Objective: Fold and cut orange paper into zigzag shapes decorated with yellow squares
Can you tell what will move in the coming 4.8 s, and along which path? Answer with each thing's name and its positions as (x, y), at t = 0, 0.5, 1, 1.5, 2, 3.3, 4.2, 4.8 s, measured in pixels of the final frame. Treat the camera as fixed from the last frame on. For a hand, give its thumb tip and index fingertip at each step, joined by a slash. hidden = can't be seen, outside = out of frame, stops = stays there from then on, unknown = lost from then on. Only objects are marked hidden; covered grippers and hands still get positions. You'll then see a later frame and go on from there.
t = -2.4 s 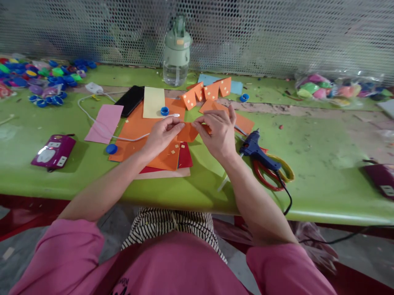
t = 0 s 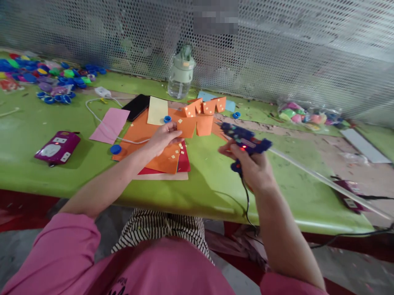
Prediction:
blue hot glue gun: (220, 150) (204, 143) (203, 146) (203, 146) (204, 145) (204, 146) (205, 146) (213, 143)

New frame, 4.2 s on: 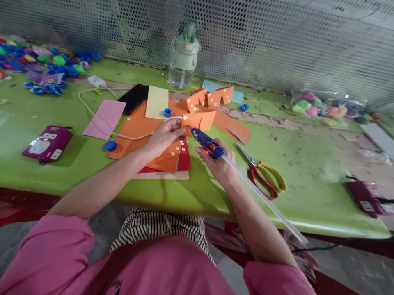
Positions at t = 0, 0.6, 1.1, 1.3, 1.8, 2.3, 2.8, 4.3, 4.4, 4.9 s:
folded orange paper cutout: (199, 121) (198, 119) (192, 112) (191, 110) (186, 105) (195, 118) (197, 124) (201, 117) (201, 116) (196, 114)
blue hot glue gun: (208, 143) (218, 140) (246, 154) (247, 155) stops
small yellow paper square: (185, 117) (182, 115) (175, 108) (175, 106) (171, 103) (181, 114) (188, 120) (183, 117) stops
left hand: (191, 128)/(188, 125) (185, 127)/(185, 123) (179, 120)/(180, 115) (178, 119)/(178, 115) (175, 114)/(175, 111) (185, 124)/(184, 122) (189, 131)/(188, 130) (187, 121)/(182, 124) stops
right hand: (194, 146)/(209, 153) (202, 145)/(215, 145) (242, 162)/(250, 154) (211, 152)/(211, 152) (176, 153)/(175, 155) (192, 129)/(198, 128) (193, 129)/(200, 127) (196, 126)/(200, 132) (197, 126)/(200, 128) (195, 130)/(186, 121)

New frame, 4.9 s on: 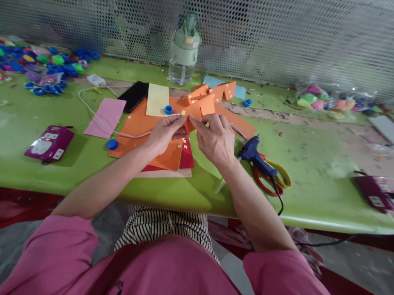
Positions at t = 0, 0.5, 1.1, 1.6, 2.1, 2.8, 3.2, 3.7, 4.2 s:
folded orange paper cutout: (198, 111) (194, 106) (189, 96) (191, 97) (196, 106) (203, 112) (206, 112) (214, 111) (215, 111)
small yellow paper square: (183, 112) (184, 112) (170, 100) (172, 101) (177, 106) (179, 118) (182, 116) (189, 114) (191, 113)
small yellow paper square: hidden hidden (179, 105) (180, 106) (184, 112) (188, 118) (190, 121) (197, 119) (199, 119)
left hand: (189, 115)/(185, 122) (190, 115)/(187, 124) (174, 105)/(175, 109) (179, 104)/(176, 112) (183, 112)/(181, 114) (194, 121)/(191, 120) (195, 123)/(190, 122) (183, 109)/(177, 113) (185, 116)/(178, 117)
right hand: (197, 127)/(188, 118) (188, 133)/(185, 114) (193, 129)/(200, 138) (192, 142)/(190, 139) (247, 154)/(246, 139) (197, 123)/(201, 128) (201, 123)/(204, 129) (208, 122)/(212, 129) (209, 121)/(214, 129)

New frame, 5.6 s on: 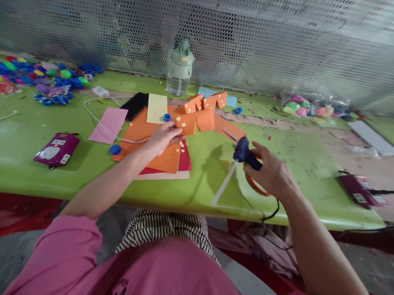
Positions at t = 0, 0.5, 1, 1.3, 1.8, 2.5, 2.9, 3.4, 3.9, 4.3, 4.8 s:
folded orange paper cutout: (195, 122) (193, 118) (193, 117) (194, 116) (193, 117) (193, 118) (193, 118) (189, 115) (185, 111) (182, 109) (186, 112)
blue hot glue gun: (245, 153) (216, 138) (207, 142) (206, 143) (206, 143) (207, 144) (207, 145) (241, 140) (246, 153) stops
small yellow paper square: (178, 119) (177, 116) (178, 115) (178, 116) (178, 115) (179, 116) (179, 116) (173, 113) (170, 111) (168, 108) (172, 111)
small yellow paper square: (183, 125) (182, 123) (183, 121) (183, 122) (183, 121) (183, 122) (183, 122) (179, 119) (176, 116) (174, 114) (177, 117)
left hand: (182, 128)/(182, 126) (181, 127)/(181, 125) (182, 126)/(183, 123) (183, 126)/(183, 123) (182, 126)/(183, 123) (182, 126)/(183, 124) (183, 126)/(184, 124) (180, 123)/(179, 120) (175, 120)/(175, 118) (174, 117)/(174, 117) (177, 120)/(178, 119)
right hand: (242, 160)/(246, 140) (204, 144)/(205, 149) (196, 145)/(204, 150) (194, 145)/(205, 151) (194, 146)/(205, 152) (195, 147)/(203, 151) (195, 147)/(203, 151) (229, 149)/(243, 144) (188, 149)/(187, 150) (179, 149)/(178, 149) (189, 126)/(190, 127)

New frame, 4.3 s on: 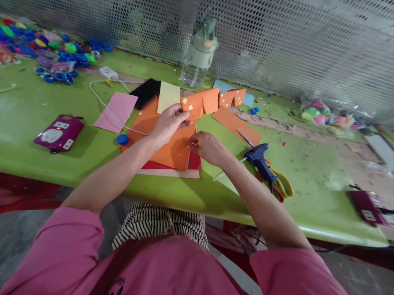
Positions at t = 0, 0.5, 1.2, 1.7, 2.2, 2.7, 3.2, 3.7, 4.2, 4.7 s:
folded orange paper cutout: (201, 103) (204, 107) (213, 113) (209, 110) (215, 110) (201, 121) (202, 121) (202, 121) (199, 120) (195, 125)
small yellow paper square: (185, 101) (188, 105) (197, 113) (187, 107) (201, 93) hidden hidden hidden hidden hidden
small yellow paper square: (190, 107) (193, 112) (201, 119) (192, 115) (201, 104) (184, 127) (192, 135) (191, 139) (186, 135) (185, 137)
small yellow paper square: hidden (205, 124) hidden hidden (201, 113) (189, 136) (201, 137) (199, 141) (194, 139) (193, 140)
left hand: (190, 112)/(190, 111) (193, 116)/(194, 114) (201, 125)/(200, 117) (198, 121)/(194, 113) (190, 99)/(187, 113) (190, 100)/(182, 107) (201, 117)/(191, 116) (207, 127)/(199, 126) (203, 124)/(192, 126) (203, 126)/(191, 127)
right hand: (190, 146)/(188, 146) (206, 123)/(206, 125) (203, 127)/(212, 124) (223, 116)/(230, 112) (227, 114)/(226, 119) (212, 122)/(212, 124) (206, 127)/(204, 125) (200, 128)/(198, 131) (196, 133)/(194, 135) (194, 134)/(194, 141)

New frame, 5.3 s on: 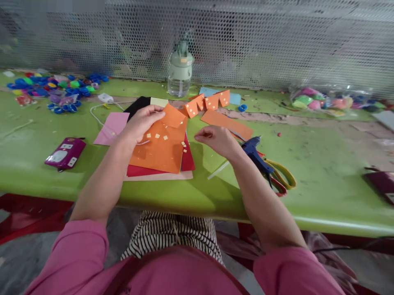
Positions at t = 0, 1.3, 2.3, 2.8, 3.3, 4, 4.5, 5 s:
folded orange paper cutout: (167, 125) (173, 141) (175, 144) (173, 145) (172, 146) (171, 144) (170, 138) (166, 133)
blue hot glue gun: (254, 152) (213, 140) (206, 142) (205, 142) (203, 143) (210, 138) (246, 154) (245, 155)
small yellow paper square: (157, 136) (162, 148) (165, 151) (164, 151) (161, 151) (160, 149) (159, 145) (156, 141)
small yellow paper square: (166, 138) (169, 153) (171, 155) (170, 155) (166, 155) (166, 154) (165, 150) (163, 145)
left hand: (167, 114)/(166, 113) (176, 128)/(180, 127) (179, 132)/(185, 128) (178, 131)/(184, 129) (177, 134)/(184, 131) (176, 133)/(182, 131) (173, 127)/(176, 125) (167, 121)/(169, 118)
right hand: (194, 137)/(194, 139) (200, 144)/(204, 149) (193, 146)/(200, 155) (192, 145)/(199, 154) (191, 146)/(199, 154) (199, 144)/(208, 149) (241, 161)/(253, 155) (189, 143)/(188, 143)

